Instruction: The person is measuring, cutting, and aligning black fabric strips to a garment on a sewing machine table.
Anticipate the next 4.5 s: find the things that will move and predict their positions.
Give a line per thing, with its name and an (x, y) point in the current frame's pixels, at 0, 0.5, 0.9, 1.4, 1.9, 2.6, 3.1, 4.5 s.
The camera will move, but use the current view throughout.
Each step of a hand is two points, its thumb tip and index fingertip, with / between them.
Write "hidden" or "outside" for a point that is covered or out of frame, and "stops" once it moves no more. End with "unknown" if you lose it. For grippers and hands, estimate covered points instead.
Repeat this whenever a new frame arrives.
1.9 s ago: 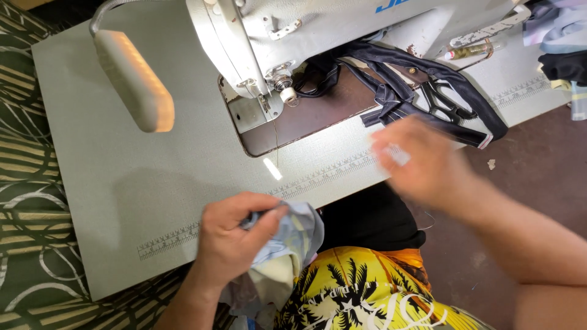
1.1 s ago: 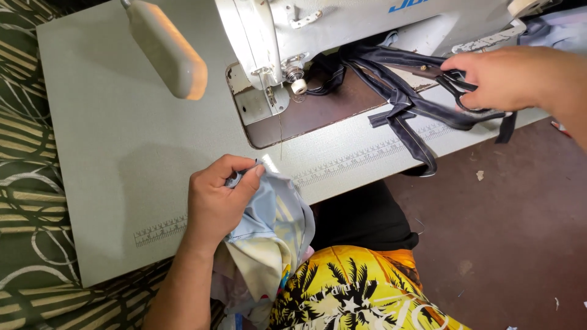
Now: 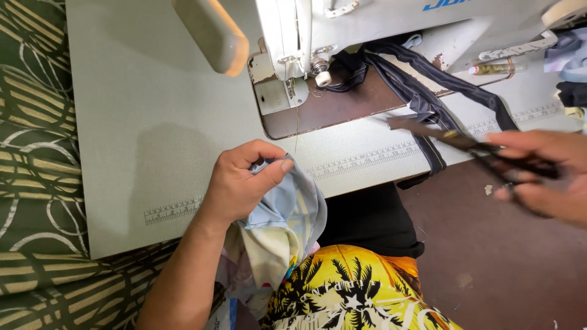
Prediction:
black-handled tailor's scissors: (463, 142) (373, 176) (373, 177) (373, 177) (409, 101) stops
pastel blue, yellow and pink garment: (280, 229) (279, 233) (282, 231) (287, 231) (284, 240) (282, 238) (293, 219) (284, 202)
black fabric strip with a white end tag: (438, 110) (438, 110) (438, 110) (438, 110) (453, 95) (464, 99) stops
left hand: (287, 163)/(284, 164) (294, 173)/(292, 169) (297, 171)/(294, 167) (300, 170)/(297, 169) (304, 179)/(302, 178) (307, 185)/(292, 159) (259, 209)/(251, 206) (253, 190)/(240, 178)
right hand: (512, 192)/(494, 136) (419, 211)/(390, 175) (420, 214)/(391, 179) (417, 210)/(394, 182) (426, 144)/(421, 121) (322, 158)/(325, 159) (349, 128)/(350, 129) (351, 124)/(352, 126)

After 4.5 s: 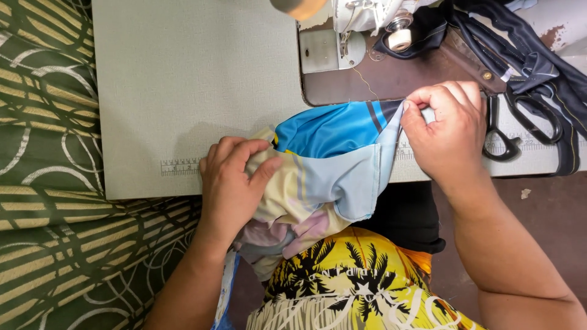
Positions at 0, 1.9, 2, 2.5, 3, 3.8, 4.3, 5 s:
pastel blue, yellow and pink garment: (312, 183) (292, 314) (288, 291) (256, 226) (253, 222) (231, 225) stops
right hand: (411, 105)/(412, 109) (428, 273)/(437, 282) (377, 213)/(375, 215) (325, 157)/(328, 152) (319, 167)/(323, 159) (299, 185)/(299, 169) stops

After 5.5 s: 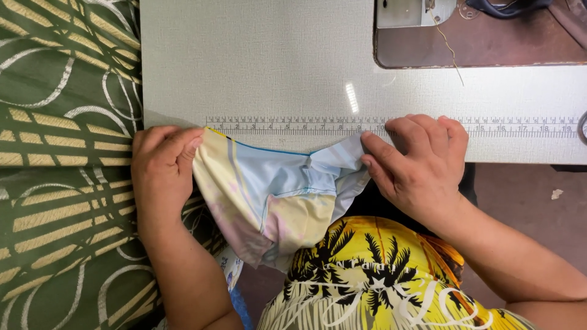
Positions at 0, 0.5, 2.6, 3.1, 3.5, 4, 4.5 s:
pastel blue, yellow and pink garment: (275, 194) (275, 193) (379, 212) stops
black fabric strip with a white end tag: hidden hidden hidden outside (441, 61) (477, 95) (452, 114)
right hand: (364, 151)/(367, 136) (359, 161)/(372, 140) unknown

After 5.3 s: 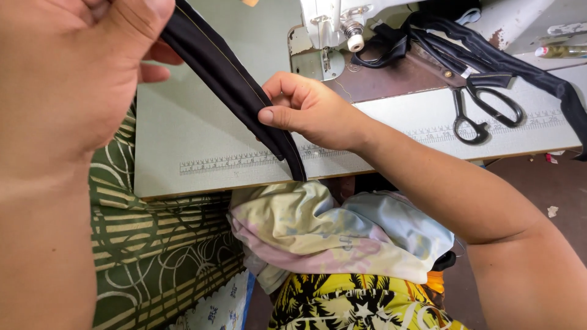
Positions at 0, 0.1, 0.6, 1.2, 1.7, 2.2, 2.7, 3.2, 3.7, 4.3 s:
black-handled tailor's scissors: (455, 81) (455, 81) (455, 81) (455, 81) (455, 81) (455, 81) (472, 85) (472, 73) stops
black fabric strip with a white end tag: (229, 81) (222, 76) (271, 129) (275, 145) (268, 143) (278, 141) (280, 140) (280, 140) (272, 141) (263, 143)
left hand: outside outside (185, 117)/(189, 121) (198, 143)/(192, 140) (200, 128)/(197, 125) (333, 106)/(338, 84) (317, 96)/(323, 79) (250, 112)/(248, 108) (265, 138)/(259, 134) (240, 134)/(239, 138)
right hand: (264, 115)/(266, 109) (259, 116)/(261, 110) (337, 136)/(330, 121) (359, 122)/(369, 124) (348, 131)/(352, 126) (343, 138)/(347, 129) (362, 87)/(371, 58) (350, 119)/(351, 115) (343, 125)/(347, 131) (321, 140)/(326, 145)

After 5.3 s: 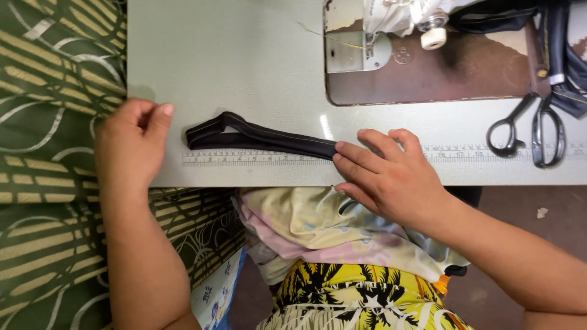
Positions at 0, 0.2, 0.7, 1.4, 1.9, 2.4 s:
left hand: (169, 107)/(162, 117) (202, 132)/(179, 147) (176, 132)/(174, 129) (179, 130)/(168, 131) (295, 153)/(299, 137) (292, 143)/(292, 140)
right hand: (336, 184)/(337, 158) (336, 186)/(337, 159) (344, 186)/(343, 149) (339, 190)/(335, 144) stops

